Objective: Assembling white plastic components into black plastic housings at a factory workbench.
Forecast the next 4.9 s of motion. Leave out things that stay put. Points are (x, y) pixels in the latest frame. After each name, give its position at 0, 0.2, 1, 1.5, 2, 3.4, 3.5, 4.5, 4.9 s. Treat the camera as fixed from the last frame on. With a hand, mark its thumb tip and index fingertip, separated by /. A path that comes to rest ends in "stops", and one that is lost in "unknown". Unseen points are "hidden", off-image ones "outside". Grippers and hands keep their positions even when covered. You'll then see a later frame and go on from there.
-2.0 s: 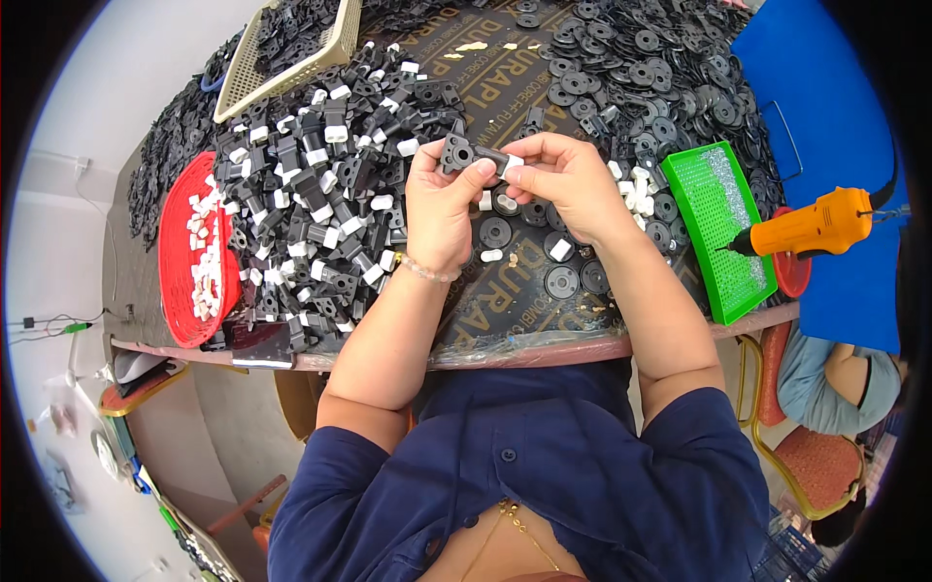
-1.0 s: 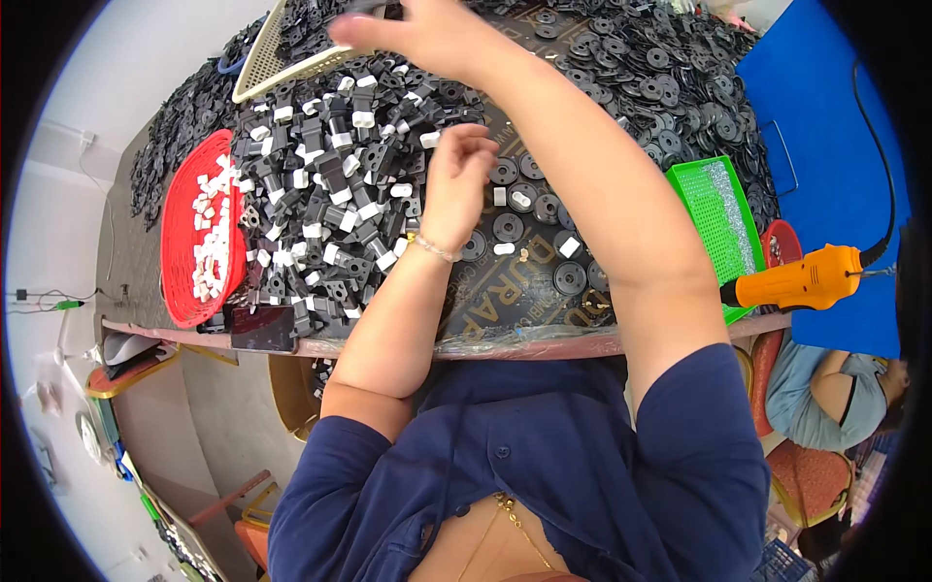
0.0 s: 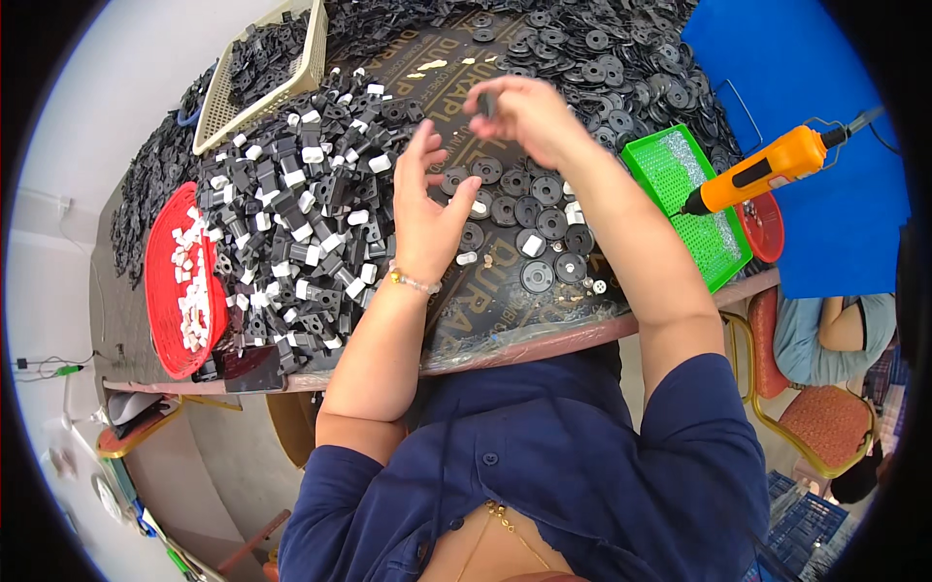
black plastic housing half: hidden hidden hidden hidden (490, 127) (457, 162) (458, 162) (475, 162) (461, 144)
black plastic housing half: hidden hidden hidden hidden hidden (478, 159) (478, 158) (482, 157) (467, 142)
left hand: (472, 181)/(425, 128) (467, 181)/(445, 137) (469, 192)/(459, 155) (470, 180)/(463, 148) (504, 196)/(476, 148) (452, 166)/(450, 143) (452, 166)/(451, 145) (474, 179)/(474, 156) (462, 171)/(459, 159)
right hand: (495, 105)/(472, 93) (501, 30)/(502, 25) (368, 57)/(366, 58) (475, 99)/(477, 90) (489, 131)/(487, 119) (484, 174)/(482, 130) (482, 176)/(479, 133) (495, 162)/(495, 140) (543, 116)/(541, 112)

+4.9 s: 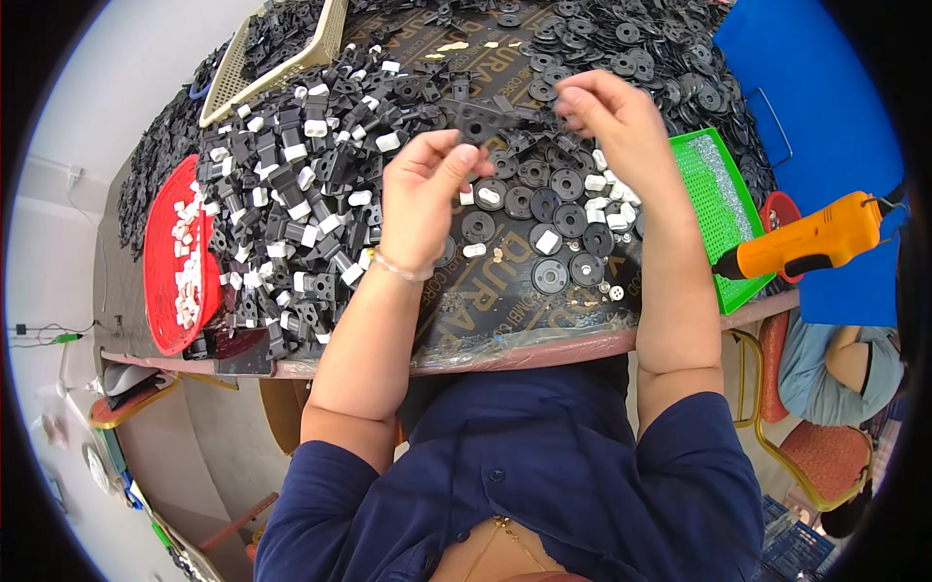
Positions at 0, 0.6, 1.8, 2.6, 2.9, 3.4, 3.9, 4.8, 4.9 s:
black plastic housing half: (478, 124) (438, 138) (314, 57) hidden hidden hidden hidden hidden hidden
black plastic housing half: (484, 122) (442, 138) (317, 56) hidden hidden hidden hidden hidden hidden
white plastic cap: hidden (549, 137) (315, 86) hidden hidden hidden hidden hidden hidden
black plastic housing half: hidden hidden hidden (527, 112) (484, 164) (478, 150) (479, 153) (504, 154) (502, 156)
left hand: (476, 153)/(474, 141) (460, 146)/(429, 113) (405, 127)/(454, 114) (412, 133)/(431, 120) (455, 143)/(494, 150) (472, 155)/(478, 129) (476, 155)/(479, 128) (505, 178)/(503, 161) (501, 179)/(499, 163)
right hand: (569, 100)/(567, 97) (552, 148)/(546, 137) (299, 130)/(314, 32) (538, 117)/(529, 108) (511, 146)/(481, 123) (607, 105)/(610, 101) (511, 159)/(510, 132) (521, 148)/(518, 140) (518, 150)/(519, 144)

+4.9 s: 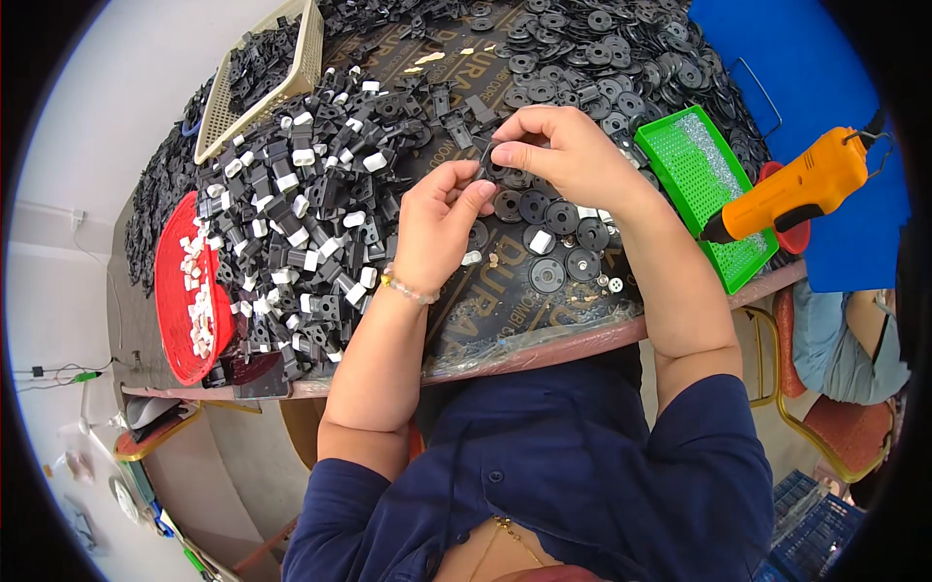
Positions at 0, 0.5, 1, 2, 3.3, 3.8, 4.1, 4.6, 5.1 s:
black plastic housing half: (485, 163) (419, 141) (427, 153) (233, 116) hidden hidden hidden hidden hidden
black plastic housing half: (491, 159) (423, 142) (432, 154) (235, 116) hidden hidden hidden hidden hidden
white plastic cap: hidden hidden (475, 153) (236, 149) hidden hidden hidden hidden hidden
black plastic housing half: hidden hidden hidden hidden hidden hidden (501, 149) (484, 160) (483, 156)
left hand: (487, 186)/(484, 171) (436, 161)/(420, 140) (442, 162)/(415, 136) (395, 149)/(425, 137) (448, 160)/(448, 149) (445, 160)/(444, 147) (456, 162)/(456, 139) (457, 167)/(461, 149) (454, 168)/(460, 148)
right hand: (498, 155)/(499, 149) (583, 197)/(576, 183) (478, 161)/(480, 143) (227, 180)/(231, 75) (594, 99)/(593, 92) (599, 138)/(591, 127) (523, 154)/(500, 128) (497, 176)/(475, 134) (497, 168)/(476, 123)

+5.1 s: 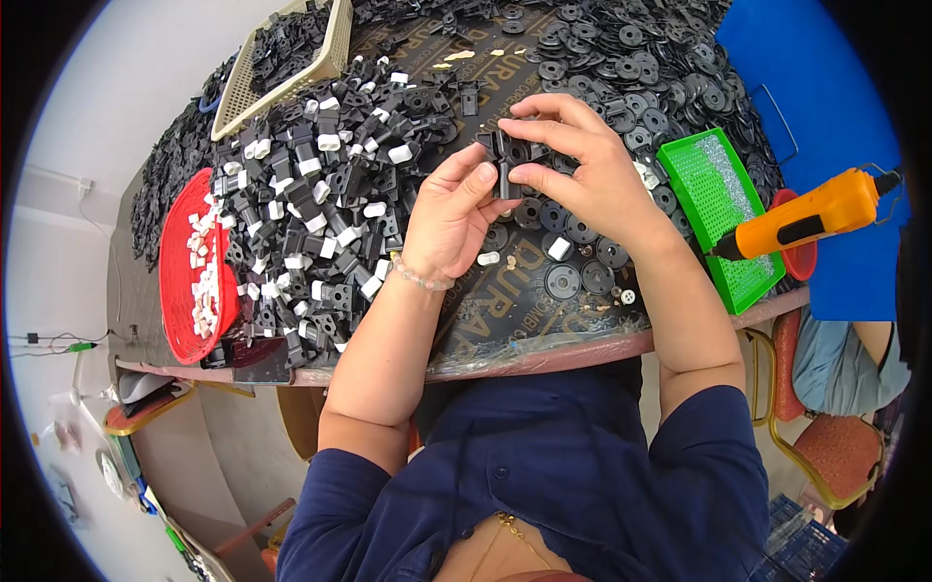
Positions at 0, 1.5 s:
black plastic housing half: (499, 160) (457, 152)
black plastic housing half: (513, 159) (461, 153)
left hand: (482, 167)/(489, 149) (477, 160)/(449, 130)

